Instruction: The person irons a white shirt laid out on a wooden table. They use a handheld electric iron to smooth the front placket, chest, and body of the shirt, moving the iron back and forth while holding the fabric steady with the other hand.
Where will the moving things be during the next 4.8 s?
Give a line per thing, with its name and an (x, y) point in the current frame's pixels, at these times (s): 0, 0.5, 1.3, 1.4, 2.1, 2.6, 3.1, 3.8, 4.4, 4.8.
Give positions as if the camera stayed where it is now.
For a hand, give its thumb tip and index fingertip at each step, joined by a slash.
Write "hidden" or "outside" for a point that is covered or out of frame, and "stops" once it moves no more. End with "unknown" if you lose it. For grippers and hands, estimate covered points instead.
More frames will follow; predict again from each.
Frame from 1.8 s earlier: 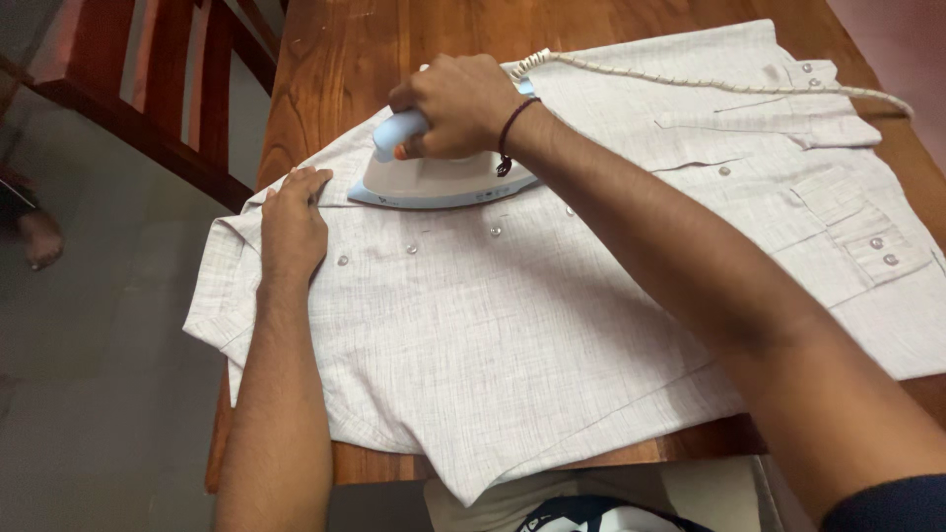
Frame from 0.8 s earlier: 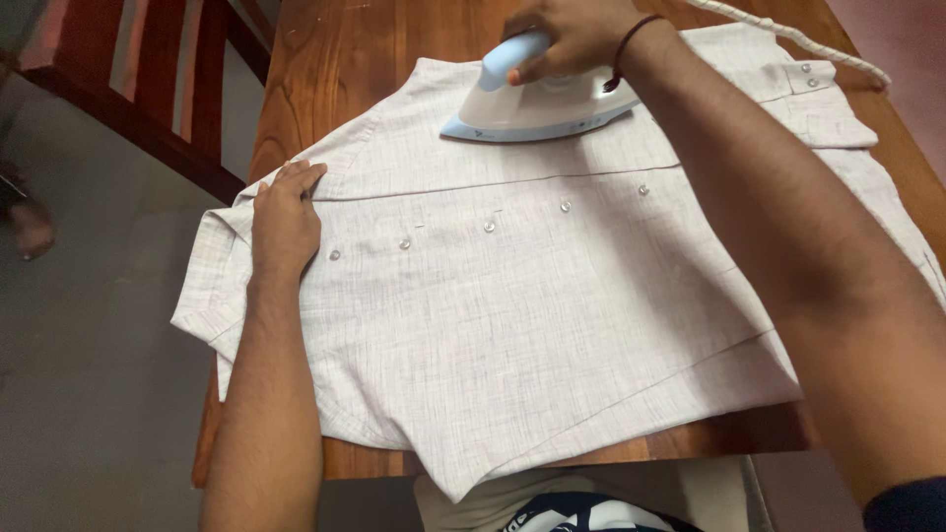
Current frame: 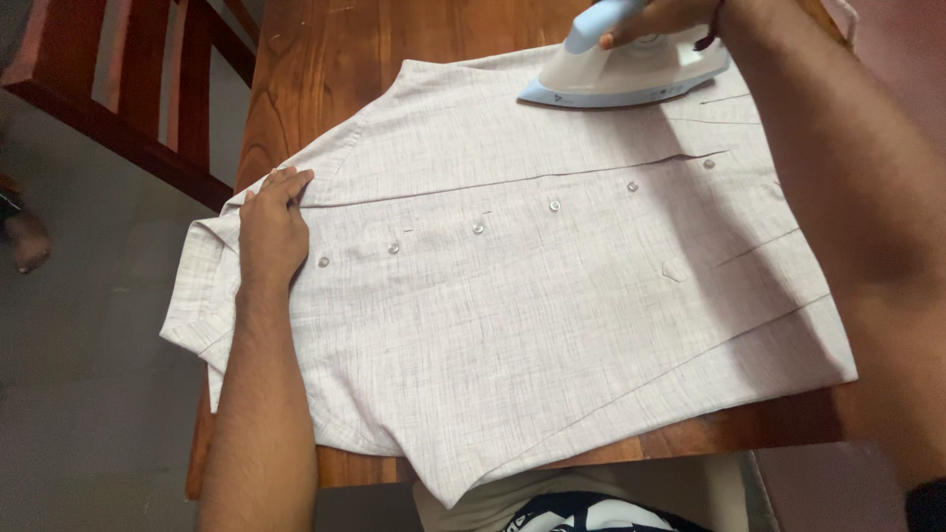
white and blue electric iron: (628, 65) (692, 55) (709, 49) (707, 46) (452, 125) (442, 134) (484, 128) (572, 110) (639, 66) (696, 51)
left hand: (289, 199)/(311, 174) (289, 200)/(312, 174) (295, 191)/(307, 174) (308, 188)/(311, 170) (304, 187)/(301, 153) (323, 188)/(312, 165) stops
right hand: (608, 41)/(627, 15) (681, 32)/(709, 2) (686, 14)/outside (681, 14)/outside (440, 118)/(419, 83) (428, 125)/(388, 106) (484, 151)/(453, 114) (578, 119)/(549, 79) (612, 61)/(614, 17) (658, 36)/(677, 9)

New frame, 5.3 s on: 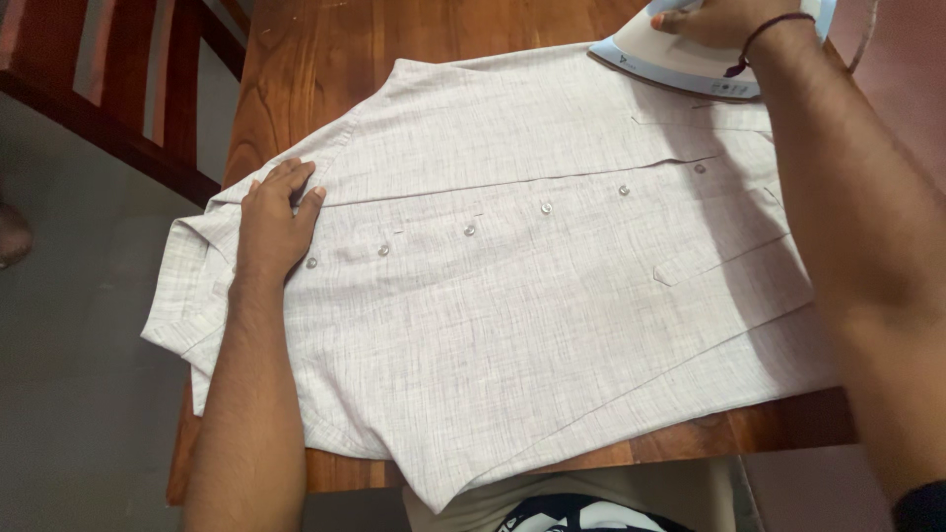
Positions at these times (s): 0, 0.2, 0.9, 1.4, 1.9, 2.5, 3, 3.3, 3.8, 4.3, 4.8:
white and blue electric iron: (704, 53) (700, 58) (413, 153) (417, 160) (450, 152) (537, 127) (728, 59) (760, 142) (600, 256) (592, 250) (576, 254)
left hand: (321, 190)/(313, 166) (324, 191)/(316, 166) (261, 176)/(238, 132) (277, 189)/(279, 154) (282, 187)/(293, 167) (287, 192)/(294, 169) (344, 196)/(332, 166) (348, 203)/(344, 186) (349, 203)/(343, 191) (354, 199)/(348, 188) (350, 175)/(339, 174)
right hand: (662, 22)/(685, 7) (664, 19)/(689, 10) (355, 147)/(343, 101) (354, 158)/(349, 121) (394, 154)/(387, 118) (489, 118)/(488, 81) outside (802, 91)/(792, 43) (696, 211)/(650, 177) (710, 196)/(638, 166) (652, 153)/(651, 131)

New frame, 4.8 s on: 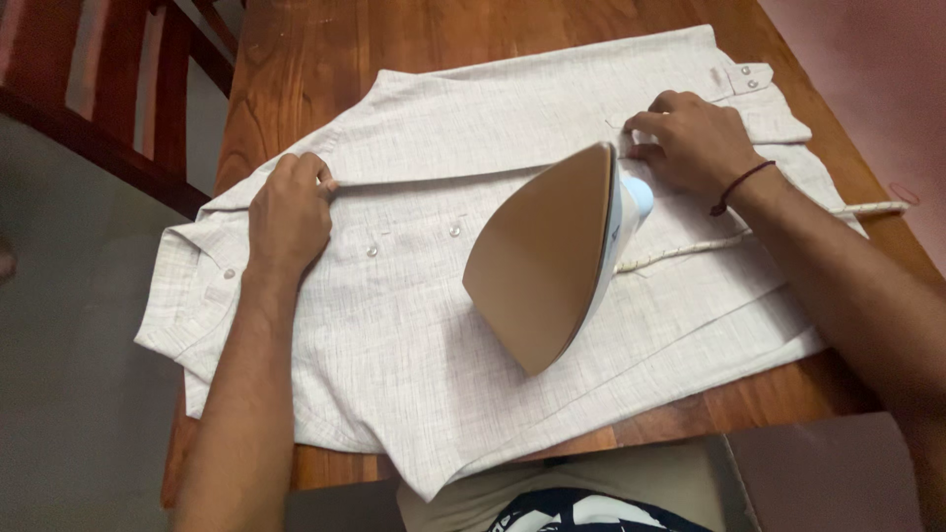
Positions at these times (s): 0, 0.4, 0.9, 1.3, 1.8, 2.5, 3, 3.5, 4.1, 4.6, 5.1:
white and blue electric iron: (556, 257) (556, 257) (556, 257) (556, 257) (556, 257) (556, 257) (556, 257) (556, 257) (544, 240) (640, 73) (565, 71)
white button-up shirt: (498, 266) (488, 268) (490, 246) (492, 231) (493, 234) (492, 231) (502, 227) (502, 227) (502, 227) (502, 227) (492, 233)
left hand: (334, 182)/(322, 182) (274, 117)/(278, 125) (283, 104)/(234, 73) (334, 134)/(325, 110) (396, 119)/(372, 114) (358, 105)/(321, 54) (374, 159)/(343, 120) (335, 166)/(296, 133) (404, 194)/(402, 180) (483, 251)/(471, 241) (518, 282)/(506, 275)
right hand: (630, 156)/(628, 135) (641, 74)/(649, 76) unknown

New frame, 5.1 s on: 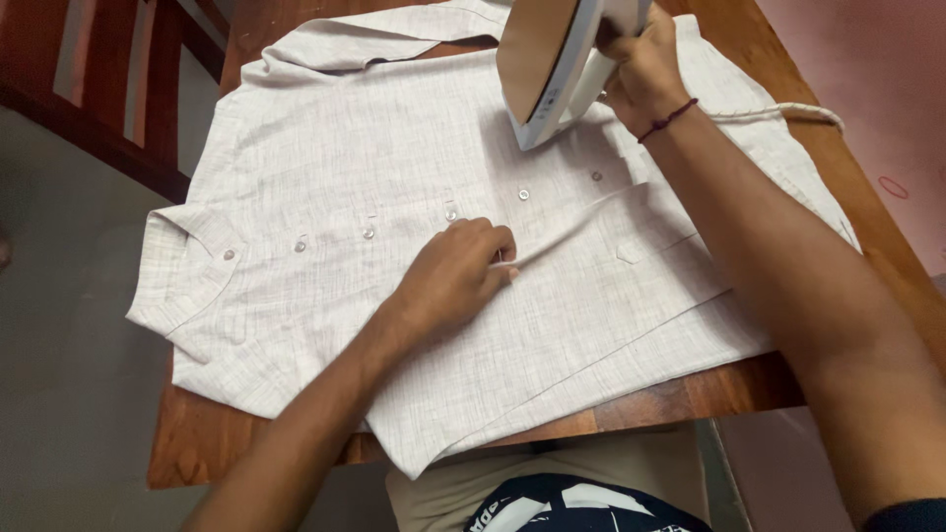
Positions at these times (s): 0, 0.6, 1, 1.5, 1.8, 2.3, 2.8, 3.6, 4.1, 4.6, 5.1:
white and blue electric iron: (565, 62) (562, 70) (573, 73) (573, 73) (573, 73) (573, 73) (573, 73) (519, 77) (414, 151) (408, 141) (412, 127)
left hand: (514, 275)/(503, 267) (487, 263)/(478, 240) (478, 295)/(472, 300) (447, 517)/(464, 497) (480, 414)/(495, 362) (460, 516)/(497, 495) (382, 206)/(379, 176) (320, 187)/(304, 154) (275, 198)/(258, 149) (270, 187)/(289, 158) (283, 174)/(298, 152)
right hand: (597, 45)/(597, 7) (589, 59)/(593, 25) (646, 218)/(637, 208) (716, 385)/(682, 377) (707, 358)/(671, 323) (741, 455)/(719, 440) (679, 20)/(660, 16) (532, 18)/(541, 7) (359, 130)/(411, 111) (336, 135)/(391, 105) (357, 132)/(391, 92)

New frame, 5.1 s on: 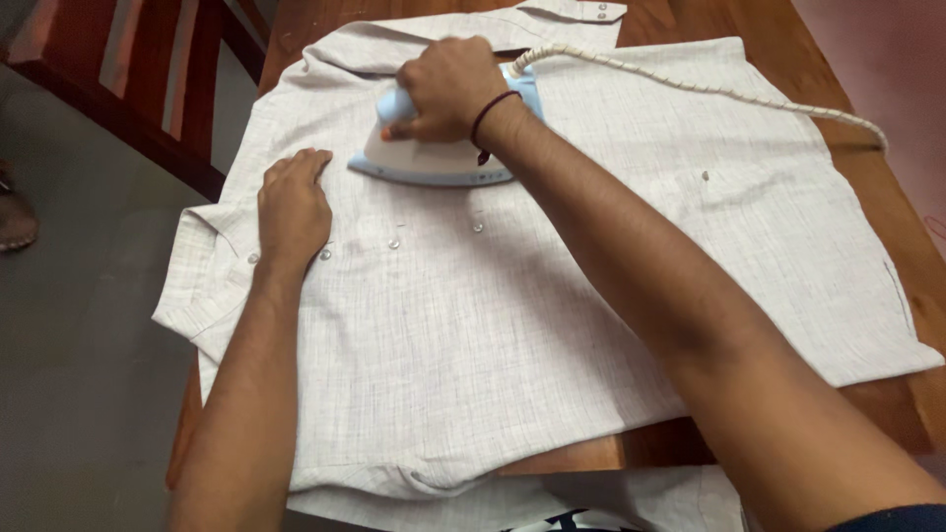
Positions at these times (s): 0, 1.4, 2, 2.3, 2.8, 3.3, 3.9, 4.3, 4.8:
white and blue electric iron: (448, 139) (603, 76) (641, 63) (651, 66) (664, 89) (664, 89) (664, 89) (668, 89) (428, 159)
white button-up shirt: (516, 251) (516, 251) (516, 251) (516, 251) (516, 251) (523, 257) (529, 275) stops
left hand: (314, 179)/(330, 156) (320, 175)/(323, 149) (320, 175)/(323, 150) (318, 174)/(322, 148) (320, 173)/(323, 148) (334, 171)/(332, 145) (340, 173)/(331, 143) (293, 144)/(303, 134) (261, 136)/(293, 132)
right hand: (391, 140)/(426, 101) (623, 31)/(636, 7) (696, 37)/(684, 29) (707, 43)/(684, 35) (703, 108)/(706, 81) (713, 129)/(725, 93) (778, 86)/(745, 42) (723, 26)/(705, 21) (395, 157)/(407, 109)

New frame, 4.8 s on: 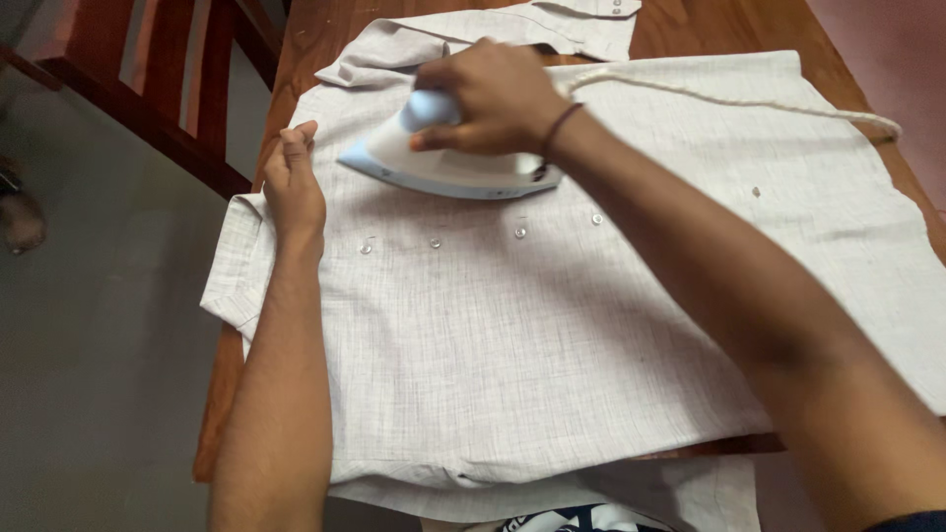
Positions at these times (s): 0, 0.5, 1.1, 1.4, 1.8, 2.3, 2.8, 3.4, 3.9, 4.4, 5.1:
white and blue electric iron: (451, 151) (440, 165) (459, 148) (467, 163) (506, 140) (520, 142) (531, 165) (576, 125) (585, 159) (598, 108) (628, 159)
left hand: (285, 130)/(314, 127) (280, 131)/(311, 127) (333, 146)/(339, 146) (343, 150)/(346, 144) (370, 172)/(359, 155) (372, 183)/(356, 149) (366, 182)/(349, 150) stops
right hand: (417, 150)/(429, 104) (382, 171)/(402, 136) (390, 139)/(422, 107) (407, 170)/(433, 132) (446, 133)/(479, 100) (458, 132)/(490, 101) (498, 167)/(495, 127) (520, 89)/(564, 64) (573, 160)/(566, 108) (559, 78)/(594, 44) (609, 156)/(620, 109)

